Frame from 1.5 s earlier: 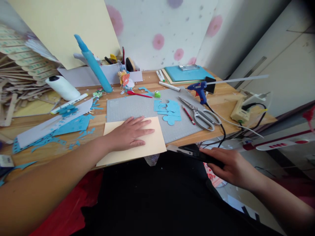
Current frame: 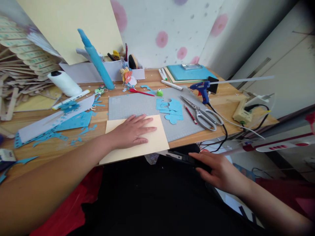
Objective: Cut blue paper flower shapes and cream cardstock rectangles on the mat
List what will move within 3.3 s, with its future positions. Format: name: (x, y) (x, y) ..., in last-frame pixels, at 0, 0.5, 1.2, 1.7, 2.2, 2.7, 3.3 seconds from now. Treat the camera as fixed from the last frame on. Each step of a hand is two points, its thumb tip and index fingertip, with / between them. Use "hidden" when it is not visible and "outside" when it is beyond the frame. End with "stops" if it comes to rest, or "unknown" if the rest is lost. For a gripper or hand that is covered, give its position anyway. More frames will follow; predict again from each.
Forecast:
black utility knife: (187, 159) (180, 157) (170, 160) (158, 163) (147, 166) (138, 168) (176, 143)
left hand: (148, 141)/(155, 129) (149, 141)/(156, 130) (149, 142)/(157, 131) (149, 143)/(157, 131) (149, 144)/(157, 132) (149, 143)/(157, 132) (140, 141)/(142, 126)
right hand: (201, 166)/(190, 155) (191, 163)/(184, 153) (180, 165)/(172, 156) (168, 169)/(161, 159) (156, 172)/(149, 162) (147, 174)/(141, 163) (182, 148)/(175, 141)

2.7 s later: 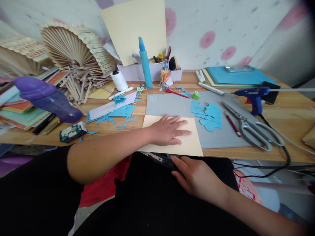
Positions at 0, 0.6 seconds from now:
black utility knife: (167, 163) (214, 150)
left hand: (181, 142)/(190, 133) (174, 138)/(177, 124)
right hand: (176, 171)/(170, 159) (222, 158)/(213, 147)

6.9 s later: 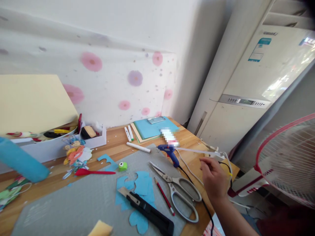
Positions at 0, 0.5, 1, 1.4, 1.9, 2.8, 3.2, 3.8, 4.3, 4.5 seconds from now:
right hand: (202, 161)/(200, 160) outside outside outside outside outside outside outside (110, 234)/(101, 233) (110, 233)/(102, 231)

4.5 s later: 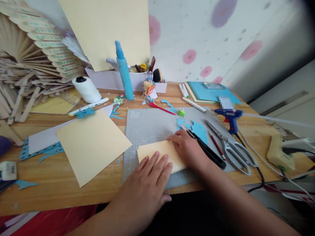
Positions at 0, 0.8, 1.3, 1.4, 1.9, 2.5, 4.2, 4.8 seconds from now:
cream cardstock sheet: (161, 157) (164, 158) (162, 154) (162, 154) (164, 158) (162, 160) (164, 164) (164, 190)
left hand: (167, 197)/(171, 166) (166, 199)/(170, 167) (155, 174)/(174, 165) (157, 176)/(173, 163) (158, 192)/(167, 175) (157, 190)/(163, 177) unknown
right hand: (175, 141)/(167, 139) (177, 141)/(169, 141) (165, 175)/(165, 170) (163, 182)/(165, 172) (164, 202)/(164, 173) (172, 182)/(166, 175) (183, 186)/(179, 173) (197, 196)/(186, 190)

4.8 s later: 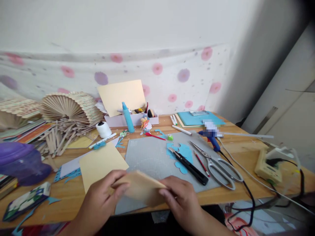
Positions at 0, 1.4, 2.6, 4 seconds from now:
black utility knife: (190, 167) (197, 220) (194, 212) (193, 212)
cream cardstock sheet: (142, 188) (150, 181) (149, 182) (148, 183)
left hand: (127, 183)/(126, 175) (157, 210)/(163, 175) (155, 213)/(163, 177) (153, 210)/(161, 183)
right hand: (162, 191)/(155, 187) outside/(194, 211) (204, 226)/(191, 201) (205, 230)/(193, 203)

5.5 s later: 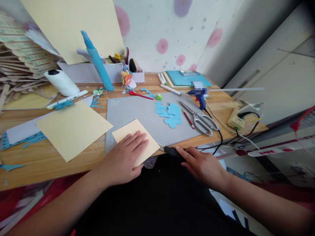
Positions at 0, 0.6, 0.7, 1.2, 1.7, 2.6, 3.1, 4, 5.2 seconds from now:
black utility knife: (176, 153) (192, 152) (191, 151) (193, 151) (186, 155) (172, 154) (170, 156) (167, 158) (164, 153)
left hand: (138, 162)/(148, 142) (145, 164)/(148, 140) (146, 161)/(147, 141) (147, 157)/(145, 146) (147, 153)/(145, 152) (146, 158)/(149, 146) (139, 161)/(148, 147) (140, 164)/(148, 150) (140, 164)/(147, 151)
right hand: (186, 162)/(176, 147) (197, 160)/(191, 158) (194, 159)/(193, 164) (204, 159)/(193, 146) (200, 158)/(188, 150) (195, 167)/(172, 151) (194, 171)/(172, 153) (183, 175)/(167, 153) (180, 170)/(163, 148)

